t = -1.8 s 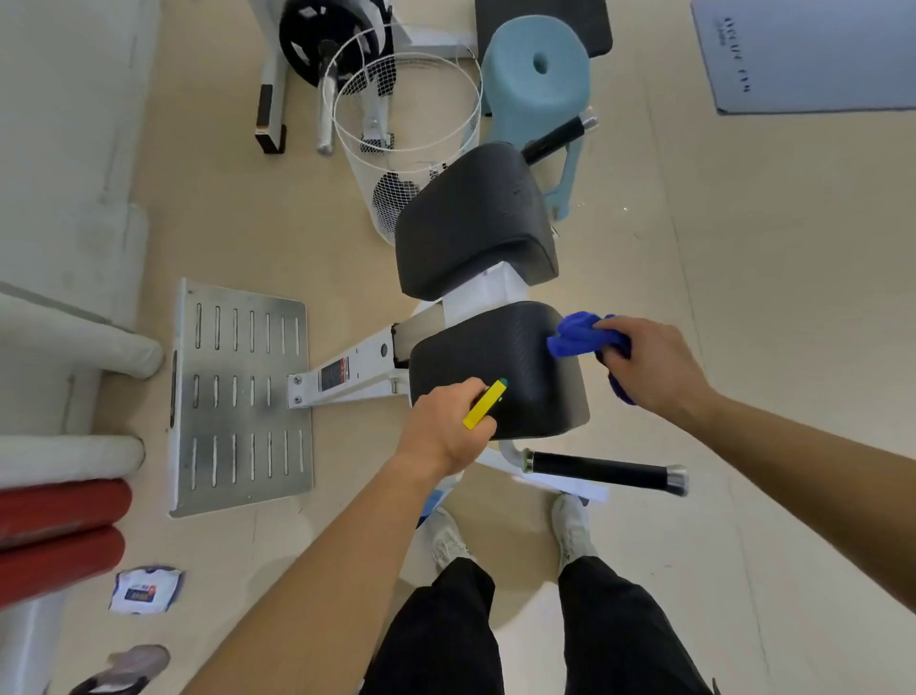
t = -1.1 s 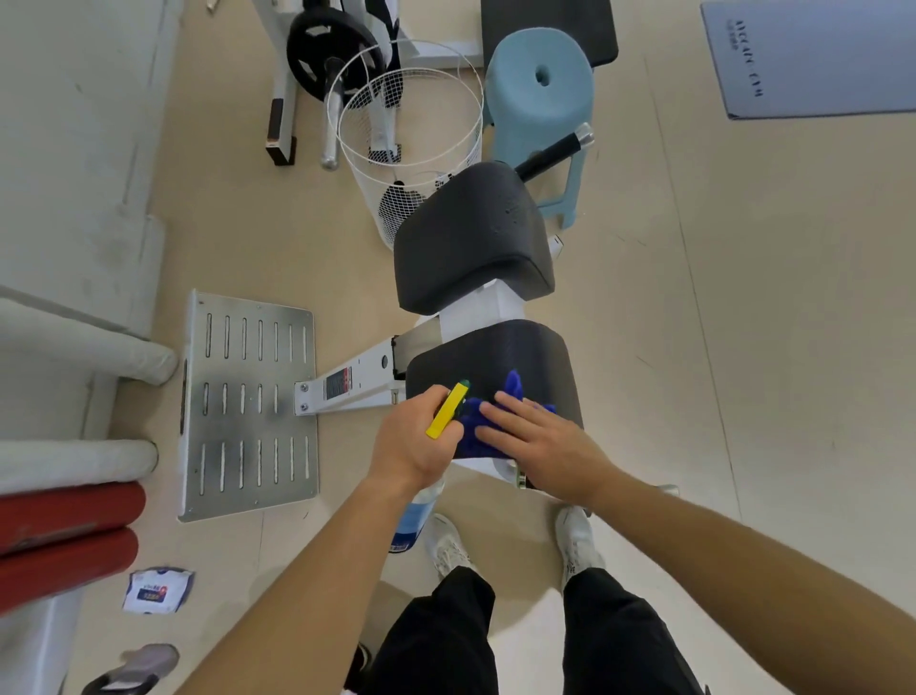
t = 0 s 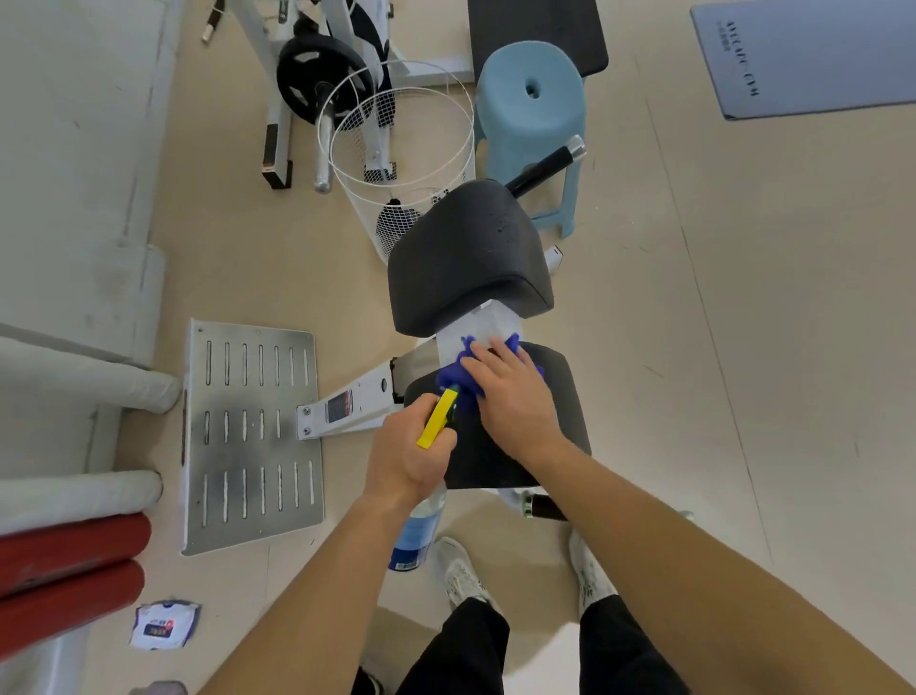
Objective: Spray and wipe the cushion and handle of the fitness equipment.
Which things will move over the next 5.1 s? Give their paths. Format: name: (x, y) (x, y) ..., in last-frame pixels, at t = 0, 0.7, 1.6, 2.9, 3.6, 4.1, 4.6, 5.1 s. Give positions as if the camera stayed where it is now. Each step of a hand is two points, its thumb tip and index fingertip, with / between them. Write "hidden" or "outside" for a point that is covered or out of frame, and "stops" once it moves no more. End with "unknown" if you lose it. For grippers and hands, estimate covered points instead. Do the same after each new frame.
spray bottle with yellow trigger head: (425, 499) (371, 471) (452, 479) (494, 645) (511, 651) (524, 648) (561, 647) (553, 655)
blue cleaning cloth: (469, 367) (423, 376) (549, 340) (445, 481) (520, 464) (489, 479) (560, 482) (606, 452)
left hand: (451, 428)/(453, 430) (392, 398)/(396, 399) (454, 400)/(467, 388) (467, 590)/(470, 599) (480, 597)/(484, 586) (494, 596)/(498, 581) (535, 593)/(537, 576) (524, 592)/(527, 579)
right hand: (477, 391)/(465, 364) (420, 377)/(430, 368) (542, 328)/(550, 342) (456, 490)/(435, 481) (550, 490)/(527, 480) (529, 492)/(501, 492) (575, 495)/(560, 488) (618, 471)/(600, 462)

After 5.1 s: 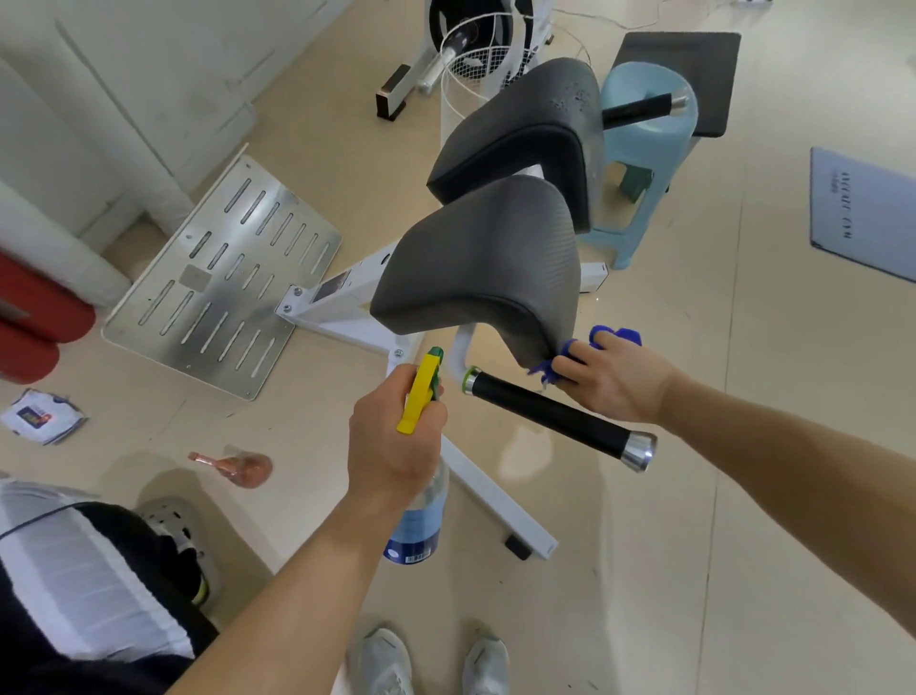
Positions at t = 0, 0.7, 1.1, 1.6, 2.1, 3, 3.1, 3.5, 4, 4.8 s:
spray bottle with yellow trigger head: (422, 489) (399, 457) (333, 435) (232, 368) (255, 305) (398, 147) (419, 131) (434, 125) (418, 79) (377, 119)
blue cleaning cloth: (584, 350) (489, 270) (427, 271) (393, 279) (426, 219) (587, 48) (625, 28) (592, 30) (569, 49) (457, 130)
left hand: (427, 393)/(436, 400) (404, 372)/(413, 372) (335, 347)/(345, 351) (237, 295)/(258, 316) (273, 261)/(267, 265) (449, 107)/(460, 116) (464, 92)/(478, 100) (491, 85)/(481, 101) (472, 41)/(481, 64) (418, 85)/(429, 96)
right hand: (590, 368)/(571, 368) (503, 298)/(485, 296) (432, 332)/(409, 313) (361, 305)/(363, 306) (389, 248)/(390, 246) (611, 14)/(594, 40) (653, 0)/(635, 13) (613, 21)/(604, 23) (573, 48)/(581, 40) (462, 144)/(455, 119)

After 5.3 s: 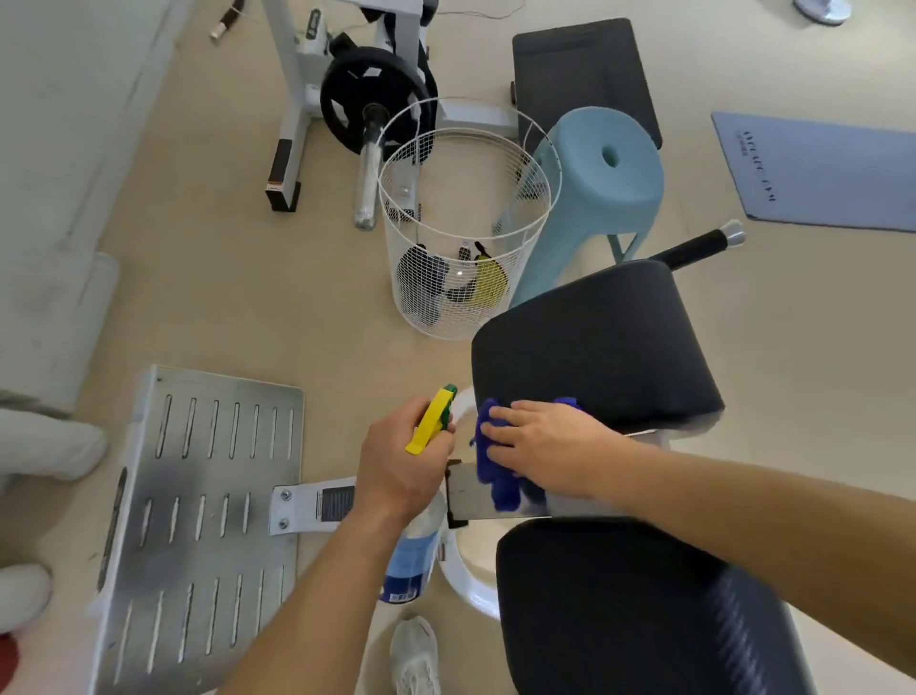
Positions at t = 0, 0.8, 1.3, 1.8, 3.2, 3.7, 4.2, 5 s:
spray bottle with yellow trigger head: (421, 516) (404, 523) (385, 527) (446, 542) (676, 532) (651, 515) (728, 495) (622, 442)
blue cleaning cloth: (497, 451) (473, 431) (475, 428) (569, 441) (742, 436) (732, 444) (716, 426) (688, 294)
left hand: (446, 429)/(454, 432) (429, 441)/(436, 446) (413, 443)/(422, 447) (488, 451)/(489, 451) (745, 465)/(725, 464) (702, 461)/(692, 462) (788, 430)/(759, 431) (688, 373)/(665, 375)
right hand: (526, 465)/(485, 442) (489, 456)/(471, 435) (491, 450)/(474, 433) (639, 449)/(594, 447) (768, 466)/(751, 436) (744, 432)/(715, 427) (692, 417)/(683, 414) (712, 303)/(687, 292)

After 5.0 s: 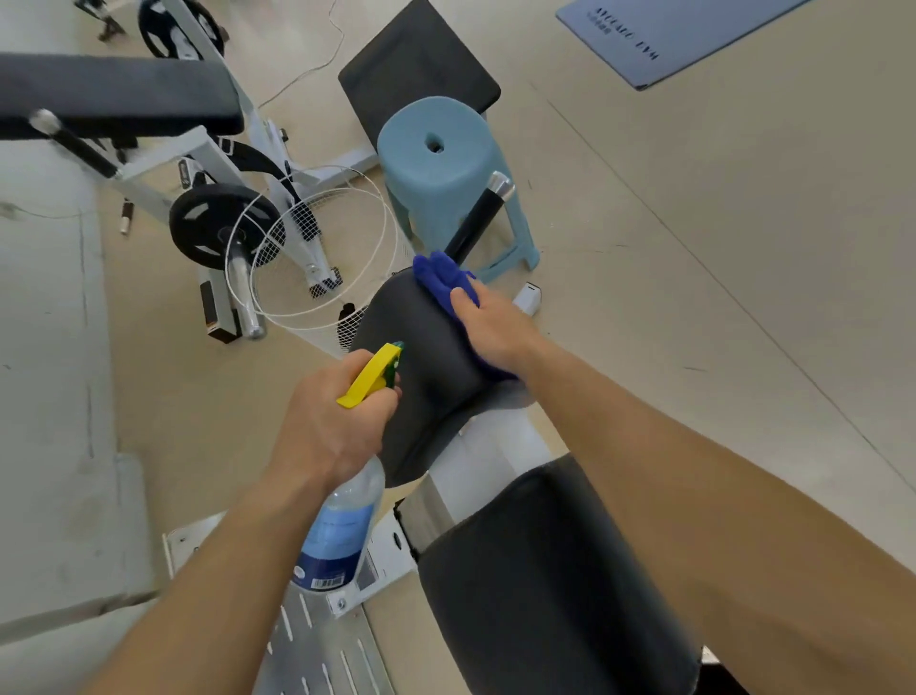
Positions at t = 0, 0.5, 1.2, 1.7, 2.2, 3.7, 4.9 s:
spray bottle with yellow trigger head: (352, 487) (318, 413) (463, 413) (676, 404) (665, 418) (262, 474) (269, 473)
blue cleaning cloth: (445, 285) (400, 294) (564, 359) (629, 269) (570, 289) (347, 234) (345, 323)
left hand: (389, 395)/(397, 396) (359, 319)/(374, 308) (489, 288)/(487, 289) (594, 342)/(609, 352) (591, 363)/(601, 369) (288, 406)/(302, 399) (297, 393)/(299, 394)
right hand: (456, 287)/(456, 278) (398, 304)/(391, 276) (567, 334)/(573, 360) (640, 247)/(614, 269) (573, 266)/(564, 295) (339, 196)/(346, 215) (337, 311)/(365, 312)

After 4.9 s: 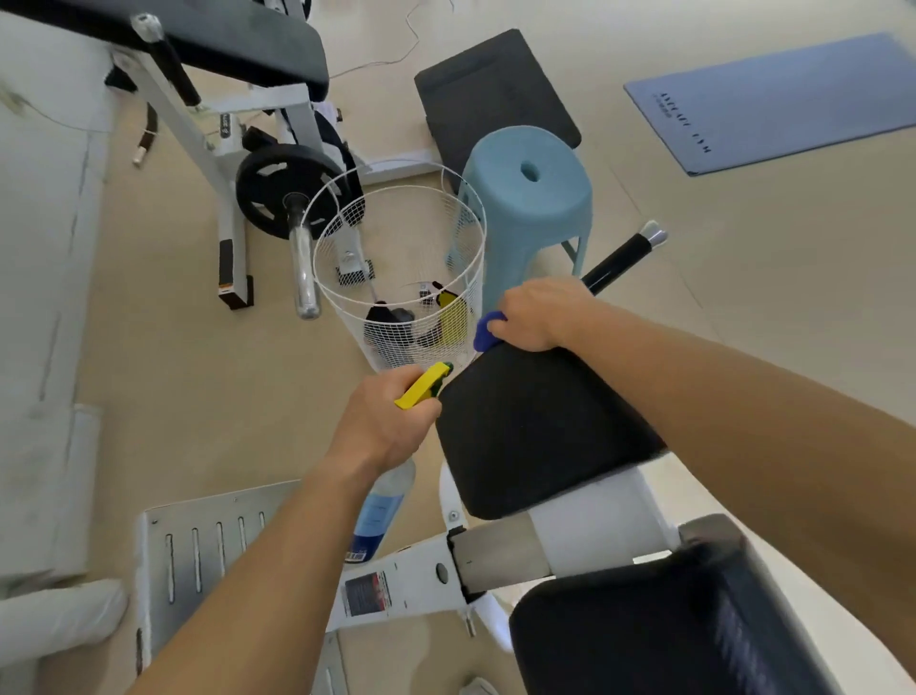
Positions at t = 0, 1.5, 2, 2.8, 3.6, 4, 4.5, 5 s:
spray bottle with yellow trigger head: (391, 480) (715, 422) (793, 363) (756, 315) (707, 284) (699, 267) (715, 277) (779, 307)
blue cleaning cloth: (488, 331) (585, 286) (628, 241) (615, 316) (559, 264) (541, 270) (589, 309) (644, 360)
left hand: (435, 397)/(438, 398) (708, 302)/(678, 288) (722, 316)/(720, 297) (695, 310)/(691, 302) (663, 310)/(656, 299) (653, 279)/(649, 285) (700, 312)/(687, 301) (766, 333)/(741, 342)
right hand: (487, 317)/(510, 325) (593, 293)/(597, 310) (612, 190)/(607, 225) (603, 310)/(603, 322) (518, 225)/(531, 259) (505, 232)/(510, 270) (606, 311)/(610, 328) (615, 342)/(613, 351)

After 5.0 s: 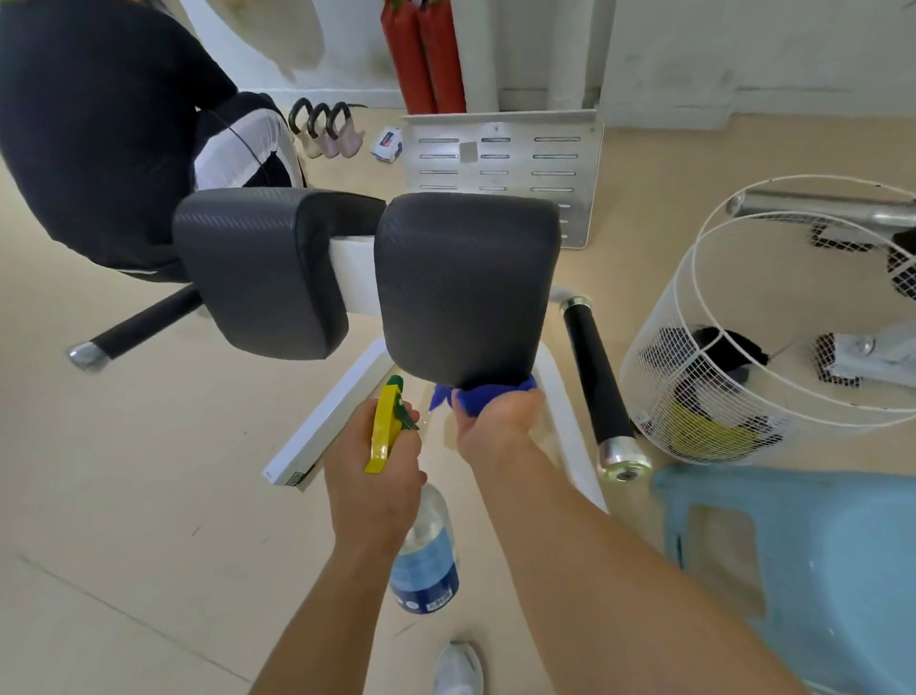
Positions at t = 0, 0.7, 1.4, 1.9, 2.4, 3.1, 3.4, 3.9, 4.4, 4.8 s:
spray bottle with yellow trigger head: (421, 516) (466, 525) (499, 554) (495, 500) (495, 501) (500, 504) (504, 506) (492, 515) (500, 516) (501, 514)
blue cleaning cloth: (481, 394) (602, 280) (616, 386) (607, 338) (568, 344) (582, 375) (595, 388) (582, 330) (639, 395) (583, 406)
left hand: (402, 439)/(415, 419) (488, 438)/(511, 421) (541, 465)/(543, 464) (518, 414)/(535, 402) (517, 416)/(535, 406) (512, 408)/(525, 406) (517, 421)/(530, 409) (508, 427)/(527, 416) (516, 422)/(534, 415) (510, 422)/(534, 413)
right hand: (517, 376)/(508, 367) (616, 211)/(601, 238) (621, 384)/(593, 351) (595, 262)/(591, 286) (589, 344)/(563, 332) (597, 369)/(609, 322) (625, 347)/(575, 373) (609, 314)/(578, 328) (647, 412)/(658, 426) (591, 375)/(566, 325)

